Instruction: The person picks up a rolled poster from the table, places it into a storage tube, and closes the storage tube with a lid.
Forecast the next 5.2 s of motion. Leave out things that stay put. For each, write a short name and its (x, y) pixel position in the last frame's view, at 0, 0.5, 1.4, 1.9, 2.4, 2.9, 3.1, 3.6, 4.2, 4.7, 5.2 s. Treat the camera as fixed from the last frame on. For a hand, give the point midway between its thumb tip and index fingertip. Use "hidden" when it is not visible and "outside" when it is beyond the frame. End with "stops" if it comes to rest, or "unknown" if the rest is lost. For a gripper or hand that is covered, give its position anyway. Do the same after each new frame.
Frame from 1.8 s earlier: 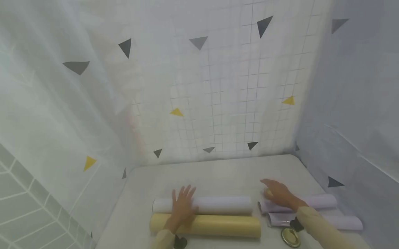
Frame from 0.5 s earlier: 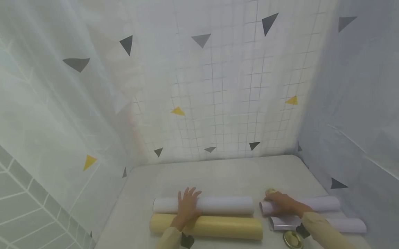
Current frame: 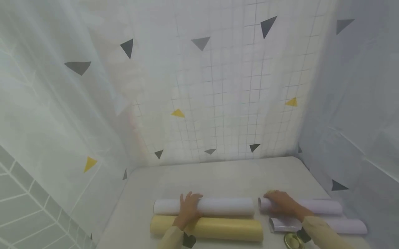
white storage tube: (204, 207) (204, 207) (204, 202) stops
rolled white poster: (300, 206) (298, 203) (294, 200) (293, 199) (293, 197) (291, 197) (291, 197) (291, 196) (291, 197) (289, 196) (293, 199)
right hand: (270, 205) (268, 199) (262, 192) (262, 191) (261, 189) (260, 190) stops

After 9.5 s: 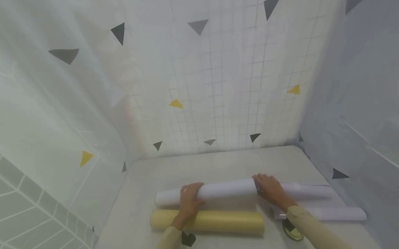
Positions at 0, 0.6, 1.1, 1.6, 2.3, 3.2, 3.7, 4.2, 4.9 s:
rolled white poster: (294, 190) (294, 188) (292, 188) (292, 188) (292, 190) (289, 189) (290, 190) (288, 189) (284, 190)
right hand: (259, 186) (260, 183) (259, 180) (260, 183) (257, 172) (254, 175) (254, 186) (264, 188) (257, 187)

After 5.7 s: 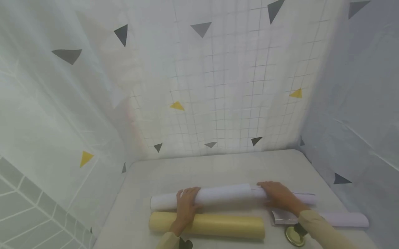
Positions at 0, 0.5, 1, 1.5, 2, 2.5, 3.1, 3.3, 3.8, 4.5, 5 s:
rolled white poster: (277, 194) (269, 190) (266, 191) (260, 191) (259, 188) (259, 188) (256, 188) (255, 187) (254, 185) hidden hidden
right hand: (265, 194) (261, 190) (258, 192) (268, 191) (260, 189) (270, 187) (260, 189) (257, 189) (260, 181) (249, 187) (271, 185)

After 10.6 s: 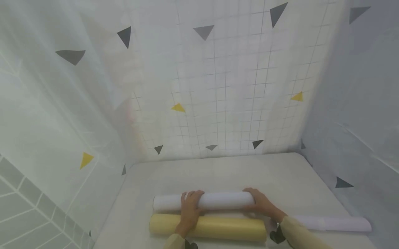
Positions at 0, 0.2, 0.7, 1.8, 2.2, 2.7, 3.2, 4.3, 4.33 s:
white storage tube: (204, 201) (204, 201) (204, 197) (204, 192) stops
yellow storage tube: (208, 227) (208, 227) (208, 227) (208, 225) (208, 223) (208, 218) (208, 218) (206, 209) (206, 209)
rolled white poster: (322, 223) (322, 223) (322, 223) (322, 223) (322, 223) (321, 222) (318, 219) (303, 216) (303, 216)
left hand: (208, 201) (208, 201) (206, 197) (222, 215) (222, 218) (220, 211) (221, 218) (219, 210) (219, 210)
right hand: (247, 199) (247, 200) (248, 193) (286, 208) (294, 214) (297, 222) (292, 218) (275, 205) (275, 205)

